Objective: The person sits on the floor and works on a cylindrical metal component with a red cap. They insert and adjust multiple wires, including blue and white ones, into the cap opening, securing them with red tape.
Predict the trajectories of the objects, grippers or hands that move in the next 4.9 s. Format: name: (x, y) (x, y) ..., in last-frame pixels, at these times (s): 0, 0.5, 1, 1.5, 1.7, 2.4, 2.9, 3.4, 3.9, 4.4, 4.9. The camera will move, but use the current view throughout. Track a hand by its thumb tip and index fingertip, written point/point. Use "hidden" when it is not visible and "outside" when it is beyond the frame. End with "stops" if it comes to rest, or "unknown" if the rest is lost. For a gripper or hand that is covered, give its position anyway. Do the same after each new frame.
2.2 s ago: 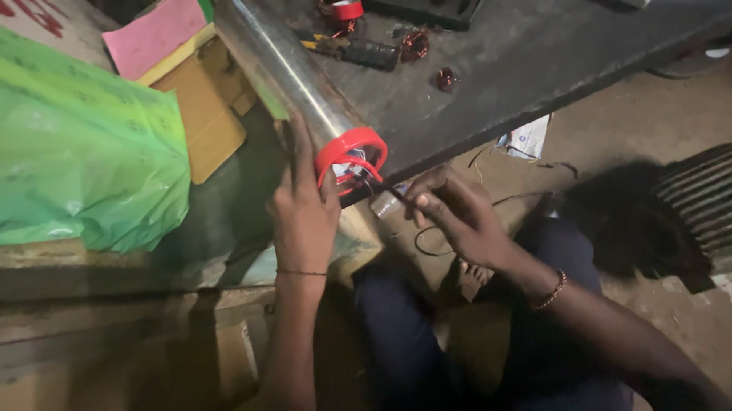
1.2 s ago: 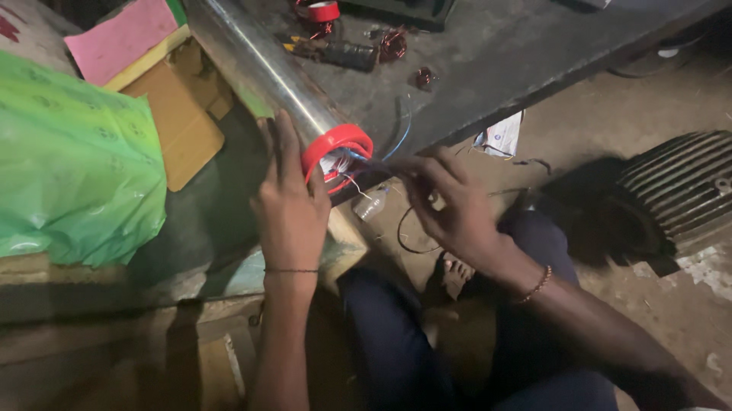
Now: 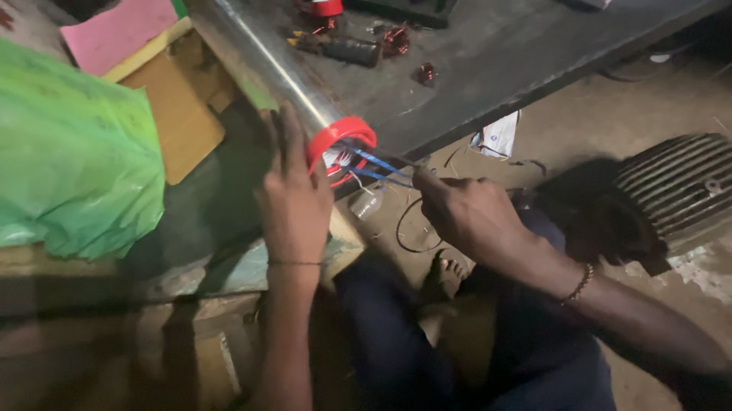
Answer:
steel cylinder with red rim: (277, 71) (281, 62) (276, 62) (279, 63) (277, 67) (277, 71) (269, 82) (263, 86) (258, 81) (272, 69) (288, 61)
black wire with red-taped end: (409, 166) (429, 178) stops
shorter blue wire: (383, 178) (374, 195) (379, 181) (372, 198) (379, 185) (352, 222) (348, 220) (342, 250) (341, 223) (339, 204) (373, 215)
longer blue wire: (384, 164) (408, 176) stops
left hand: (318, 159)/(280, 98) (318, 160)/(282, 97) (316, 158)/(281, 97) (318, 156)/(285, 97) (316, 157)/(282, 98) (319, 155)/(283, 99) (315, 143)/(285, 94) (315, 136)/(287, 77) (324, 139)/(289, 75) (326, 149)/(294, 90) (311, 157)/(285, 95)
right hand: (429, 199)/(417, 166) (401, 190)/(390, 178) (410, 199)/(414, 175) (401, 234)/(397, 220) (397, 237)/(395, 227) (353, 280)/(351, 268) (341, 273)/(341, 258) (344, 289)/(334, 262) (334, 288)/(327, 263) (328, 279)/(321, 266) (422, 251)/(410, 234)

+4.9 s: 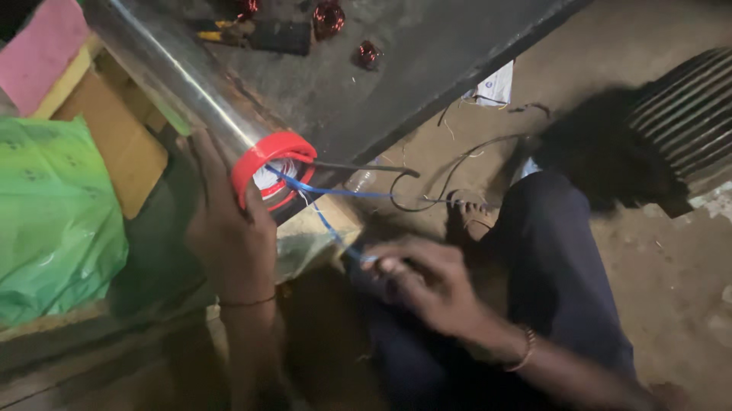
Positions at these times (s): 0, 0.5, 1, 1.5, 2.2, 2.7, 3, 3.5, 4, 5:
steel cylinder with red rim: (189, 82) (179, 89) (184, 82) (191, 79) (186, 79) (189, 72) (196, 70) (197, 69) (197, 69) (188, 76)
black wire with red-taped end: (395, 170) (395, 170) (327, 182) (323, 167) (323, 167) (323, 167) (339, 173) (382, 179) stops
shorter blue wire: (332, 231) (336, 217) (305, 195) (316, 190) (329, 184) (297, 184) (315, 186) (322, 224) (302, 192) (293, 210)
longer blue wire: (364, 194) (364, 194) hidden hidden hidden hidden (401, 185) (365, 193) stops
right hand: (387, 264)/(373, 247) (395, 243)/(368, 224) (320, 238)/(316, 220) (339, 201)/(294, 170) (348, 202)/(348, 185) (372, 218)/(337, 189) (359, 220)/(341, 186) (323, 230)/(299, 177) (299, 238)/(300, 225) (301, 246)/(286, 215)

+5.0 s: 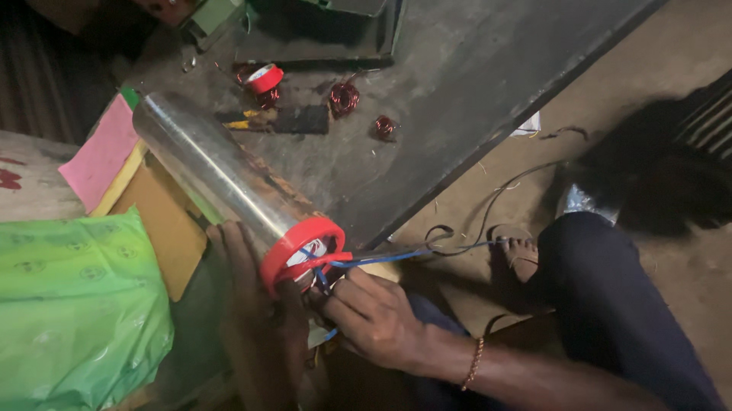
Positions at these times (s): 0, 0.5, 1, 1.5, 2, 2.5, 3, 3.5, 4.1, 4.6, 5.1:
steel cylinder with red rim: (217, 176) (214, 186) (212, 191) (212, 191) (214, 188) (212, 190) (211, 191) (215, 184) (212, 185) (216, 183) (206, 197)
black wire with red-taped end: (406, 252) (406, 252) (406, 252) (406, 252) (406, 252) (406, 252) (422, 236) (433, 227) (427, 248) (423, 263) (423, 263)
shorter blue wire: (325, 288) (346, 308) (371, 277) (363, 279) (356, 300) (351, 266) (319, 266) (318, 253) hidden hidden hidden
right hand: (336, 325)/(318, 296) (338, 320)/(322, 287) (408, 308)/(377, 272) (408, 319)/(403, 301) (409, 364)/(392, 350) (378, 303)/(359, 287) (365, 285)/(333, 273) (364, 271)/(342, 245) (320, 260)/(309, 251) (311, 265)/(293, 265) (325, 263)/(296, 266)

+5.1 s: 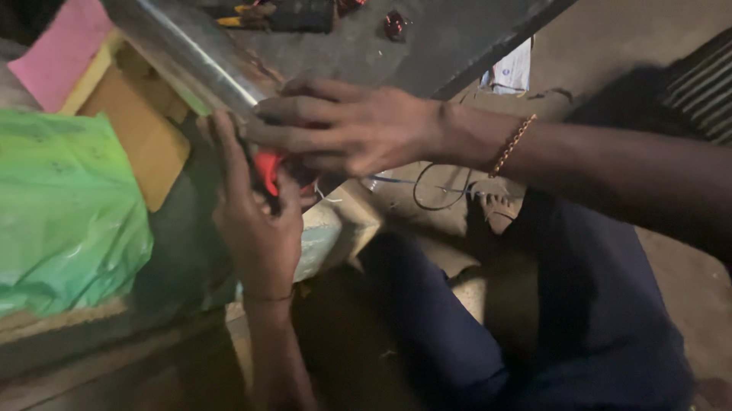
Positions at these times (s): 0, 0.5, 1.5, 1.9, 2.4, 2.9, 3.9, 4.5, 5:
steel cylinder with red rim: (200, 69) (200, 64) (192, 63) (197, 76) (188, 74) (197, 83) (193, 96) (187, 112) (187, 112)
black wire with red-taped end: (419, 183) (419, 183) (419, 183) (419, 183) (419, 183) (419, 183) (419, 183) (415, 186) (384, 168)
shorter blue wire: hidden hidden hidden hidden hidden hidden (378, 189) (378, 189) (352, 177)
white string: (324, 196) (324, 196) (324, 196) (324, 196) (324, 196) (324, 196) (319, 210) (201, 241) (201, 184)
left hand: (283, 172)/(212, 109) (296, 169)/(215, 118) (292, 170)/(208, 116) (291, 170)/(203, 119) (300, 180)/(201, 125) (288, 206)/(237, 182) (333, 226)/(361, 221) (265, 263)/(277, 265) (297, 220)/(255, 194)
right hand: (322, 166)/(293, 163) (330, 161)/(285, 148) (328, 166)/(292, 154) (325, 169)/(289, 163) (326, 161)/(290, 157) (329, 163)/(293, 156) (315, 182)/(295, 181) (345, 172)/(318, 135) (374, 199)/(372, 177)

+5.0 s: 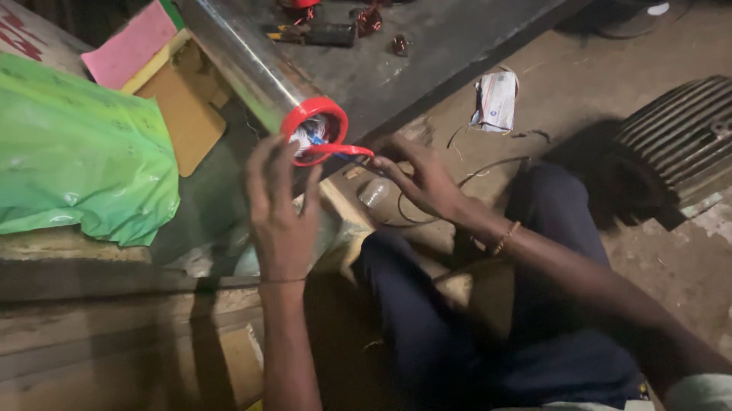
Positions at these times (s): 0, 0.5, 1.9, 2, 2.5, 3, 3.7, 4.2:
steel cylinder with red rim: (252, 64) (250, 67) (238, 65) (236, 65) (225, 72) (229, 70) (229, 79) (228, 79)
black wire with red-taped end: (383, 161) (348, 133) (347, 134) (342, 135) (333, 129) (397, 161) (399, 164) (352, 140)
shorter blue wire: (357, 161) hidden (318, 152) (317, 150) (312, 141) (317, 141) (325, 142) (332, 146)
left hand: (315, 166)/(289, 136) (299, 129)/(279, 84) (281, 143)/(284, 95) (282, 145)/(282, 96) (280, 150)/(273, 96) (278, 151)/(271, 102) (280, 153)/(273, 98) (279, 150)/(275, 96)
right hand: (374, 165)/(374, 151) (337, 132)/(343, 125) (346, 154)/(336, 136) (347, 157)/(338, 144) (312, 160)/(306, 102) (308, 138)/(275, 86) (338, 181)/(315, 164) (343, 171)/(333, 160)

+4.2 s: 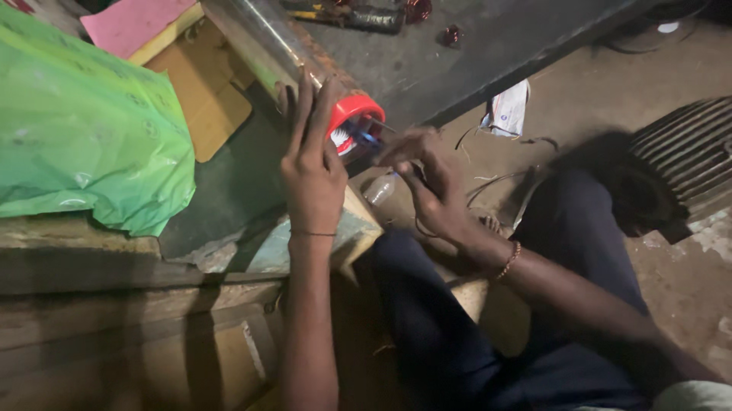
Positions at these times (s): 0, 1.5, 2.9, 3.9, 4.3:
steel cylinder with red rim: (281, 55) (289, 45) (293, 43) (292, 59) (299, 67)
black wire with red-taped end: (395, 134) (450, 159) (438, 196) (370, 122) (466, 157)
shorter blue wire: (369, 139) (379, 178) (402, 168) (401, 172) (390, 150)
left hand: (319, 140)/(330, 79) (339, 131)/(316, 70) (332, 130)/(326, 70) (321, 139)/(323, 85) (328, 142)/(330, 88)
right hand: (392, 166)/(383, 154) (348, 133)/(350, 70) (355, 131)/(351, 76) (368, 133)/(368, 114) (361, 114)/(396, 64)

